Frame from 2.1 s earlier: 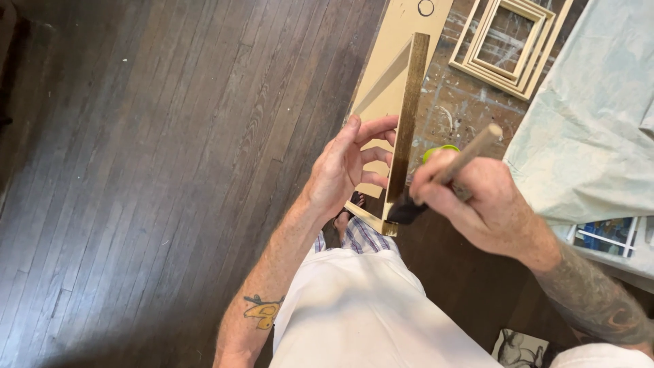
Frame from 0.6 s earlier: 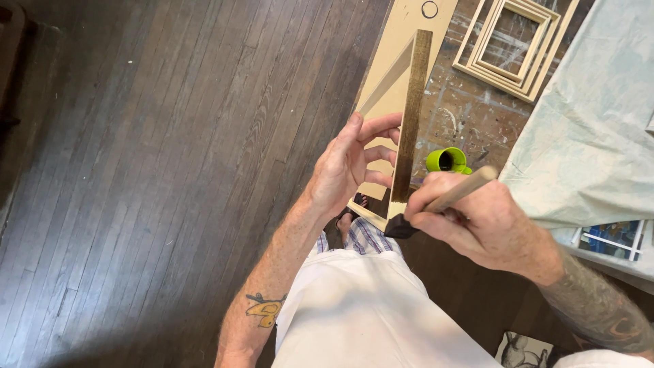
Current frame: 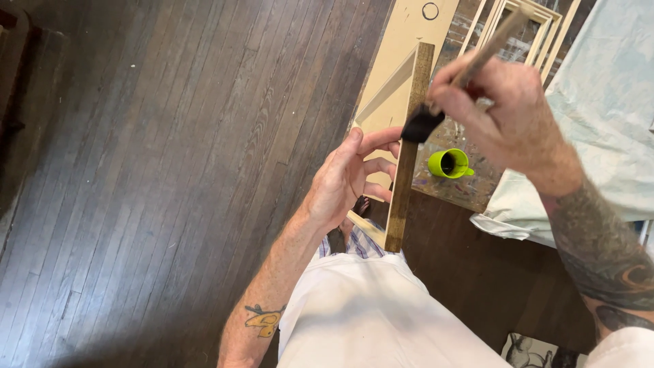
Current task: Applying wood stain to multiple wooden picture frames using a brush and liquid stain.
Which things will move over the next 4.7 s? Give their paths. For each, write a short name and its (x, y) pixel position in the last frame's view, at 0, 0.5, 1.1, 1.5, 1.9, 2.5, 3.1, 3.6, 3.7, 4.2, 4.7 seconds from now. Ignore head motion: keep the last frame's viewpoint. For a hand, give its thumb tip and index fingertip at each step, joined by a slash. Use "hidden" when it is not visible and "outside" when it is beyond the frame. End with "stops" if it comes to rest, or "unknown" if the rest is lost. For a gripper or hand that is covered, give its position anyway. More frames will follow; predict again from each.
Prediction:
wooden picture frame with dark-stained edge: (390, 146) (390, 156) (384, 137) (389, 144) (375, 143) outside outside outside outside outside outside
black foam brush with wooden handle: (460, 82) outside (420, 196) (450, 81) outside (474, 104) (470, 58) outside outside outside outside
left hand: (355, 131)/(404, 134) (352, 137)/(401, 143) (349, 122)/(398, 125) (351, 129)/(401, 132) (347, 133)/(382, 128) outside outside outside outside outside outside
right hand: (439, 87)/(434, 91) outside (402, 208)/(400, 207) (429, 91)/(425, 94) outside (476, 91)/(470, 89) (466, 47)/(465, 43) outside outside outside outside

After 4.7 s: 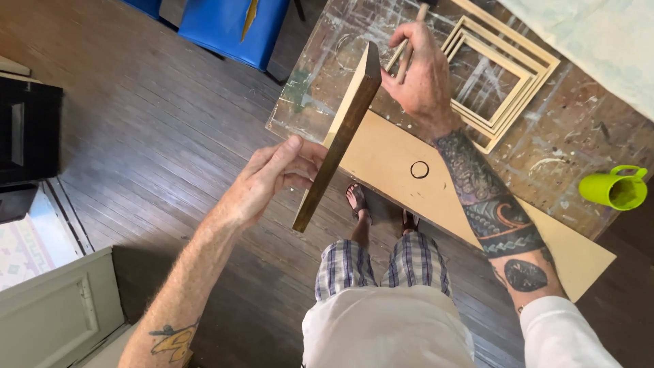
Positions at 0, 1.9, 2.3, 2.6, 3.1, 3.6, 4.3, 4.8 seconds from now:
wooden picture frame with dark-stained edge: (340, 128) (235, 88) (247, 87) (253, 87) (264, 68) (268, 84) (233, 56) (262, 56)
black foam brush with wooden handle: (415, 36) hidden (292, 40) (316, 31) (419, 139) (438, 161) (427, 162) (448, 174)
left hand: (295, 141)/(329, 159) (142, 77)/(203, 103) (156, 55)/(207, 79) (189, 51)/(234, 76) (227, 26)/(255, 62) (225, 37)/(253, 69) (193, 6)/(227, 49) (230, 8)/(259, 50)

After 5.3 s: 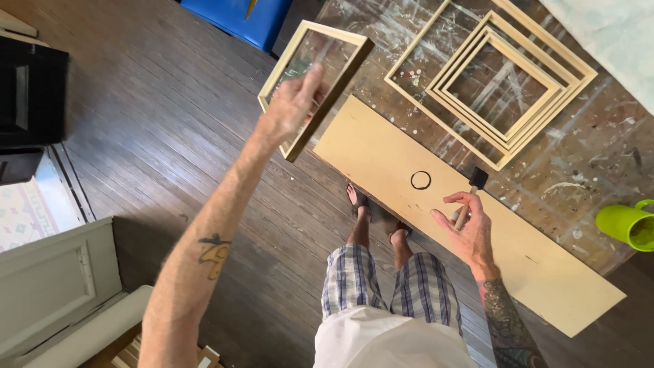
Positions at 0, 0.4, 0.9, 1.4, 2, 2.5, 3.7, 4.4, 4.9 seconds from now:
wooden picture frame with dark-stained edge: (314, 87) (329, 101) (343, 112) stops
black foam brush with wooden handle: (468, 199) (502, 216) (560, 243) outside outside outside (646, 226) outside (516, 188)
left hand: (316, 73)/(325, 106) (385, 132)/(379, 144) (405, 179)/(397, 174) (411, 208)/(410, 201) (595, 253)/(606, 204) (613, 248)/(632, 201) (616, 248)/(641, 206) (608, 250)/(618, 207) (357, 209)/(354, 206)
right hand: (434, 216)/(448, 204) (468, 228)/(486, 218) (563, 239)/(543, 226) outside outside outside outside/(651, 228) outside (510, 187)/(506, 188)

